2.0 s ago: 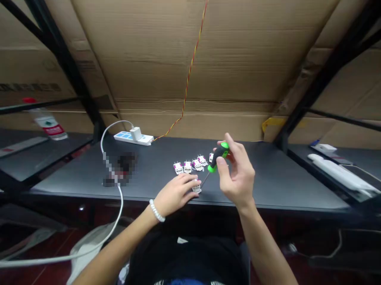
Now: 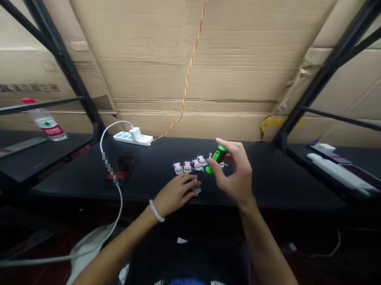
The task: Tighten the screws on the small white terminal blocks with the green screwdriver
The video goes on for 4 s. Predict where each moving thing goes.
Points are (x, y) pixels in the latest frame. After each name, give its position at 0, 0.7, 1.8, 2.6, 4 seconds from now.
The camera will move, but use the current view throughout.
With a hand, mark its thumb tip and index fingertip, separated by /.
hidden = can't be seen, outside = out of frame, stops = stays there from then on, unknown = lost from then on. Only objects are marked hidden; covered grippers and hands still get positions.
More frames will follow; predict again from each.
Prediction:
green and black screwdriver: (214, 162) (214, 161) (242, 156) (246, 156) (232, 158)
left hand: (197, 194)/(200, 185) (197, 194)/(199, 191) (192, 186)/(191, 189) (204, 185)/(198, 190) (198, 189)/(205, 185)
right hand: (211, 161)/(216, 140) (218, 162)/(222, 135) (246, 156)/(257, 127) (249, 155)/(259, 126) (227, 159)/(239, 135)

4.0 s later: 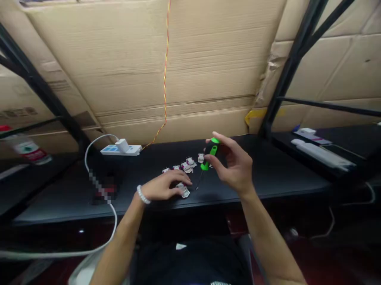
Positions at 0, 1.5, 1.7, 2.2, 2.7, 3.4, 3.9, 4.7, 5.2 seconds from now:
green and black screwdriver: (209, 158) (183, 169) (183, 170) (187, 169) stops
right hand: (204, 159)/(211, 134) (190, 168)/(182, 148) (189, 170)/(182, 152) (190, 167)/(186, 147) (192, 165)/(187, 147) (193, 168)/(187, 148) (194, 166)/(189, 142) (188, 172)/(183, 152) (191, 168)/(187, 146)

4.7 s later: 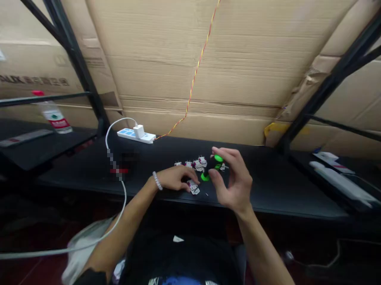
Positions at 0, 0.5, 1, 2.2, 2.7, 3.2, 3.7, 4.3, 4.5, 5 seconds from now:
right hand: (212, 169)/(213, 149) (215, 166)/(217, 143) (214, 168)/(214, 149) (216, 168)/(215, 145) (217, 168)/(214, 146) (219, 169)/(220, 143) (216, 168)/(213, 149) (221, 168)/(218, 145) (218, 167)/(215, 150) (216, 167)/(214, 148)

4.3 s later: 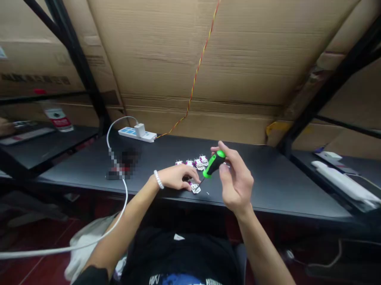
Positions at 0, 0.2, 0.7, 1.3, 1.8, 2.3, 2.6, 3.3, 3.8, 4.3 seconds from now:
right hand: (222, 166)/(219, 143) (219, 166)/(216, 148) (217, 166)/(215, 147) (210, 166)/(214, 148) (208, 167)/(213, 147) (212, 166)/(216, 145) (214, 166)/(217, 144) (211, 166)/(215, 145) (216, 165)/(217, 141) (207, 166)/(212, 148)

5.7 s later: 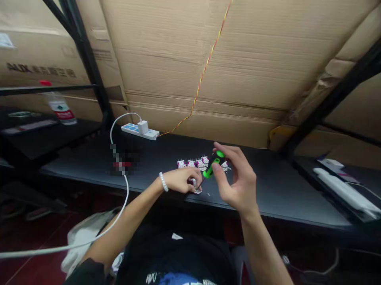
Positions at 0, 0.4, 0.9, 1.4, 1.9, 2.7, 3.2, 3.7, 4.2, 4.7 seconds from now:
right hand: (215, 166)/(213, 145) (213, 165)/(215, 143) (212, 160)/(208, 140) (209, 158)/(209, 141) (218, 157)/(210, 136) (209, 159)/(208, 141) (214, 156)/(211, 136) (213, 158)/(210, 137) (212, 157)/(212, 138) (220, 158)/(213, 135)

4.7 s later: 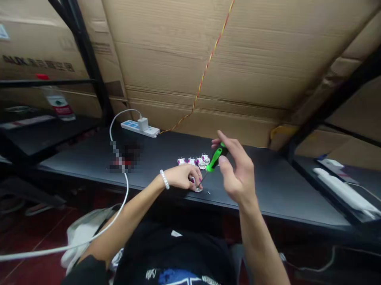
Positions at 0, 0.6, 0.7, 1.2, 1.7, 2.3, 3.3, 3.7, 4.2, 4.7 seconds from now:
green and black screwdriver: (214, 160) (214, 162) (212, 161) (215, 158) (215, 160) (225, 159) (242, 159) (248, 158) stops
small white terminal block: (198, 186) (198, 186) (198, 186) (198, 186) (197, 186) (197, 185) (197, 185) (196, 184) (184, 184) (182, 184)
left hand: (196, 191)/(198, 191) (195, 191)/(197, 191) (196, 191)/(198, 191) (195, 190)/(198, 190) (195, 191)/(198, 191) (195, 191)/(203, 187) (204, 187)/(203, 186) (200, 190)/(203, 186) (188, 189)/(190, 189) (194, 186)/(198, 188)
right hand: (221, 157)/(214, 132) (213, 159)/(217, 143) (214, 158)/(215, 141) (218, 156)/(221, 133) (217, 157)/(220, 137) (227, 156)/(235, 137) (243, 155)/(258, 140) (250, 154)/(265, 139) (249, 154)/(262, 140) (249, 155)/(261, 140)

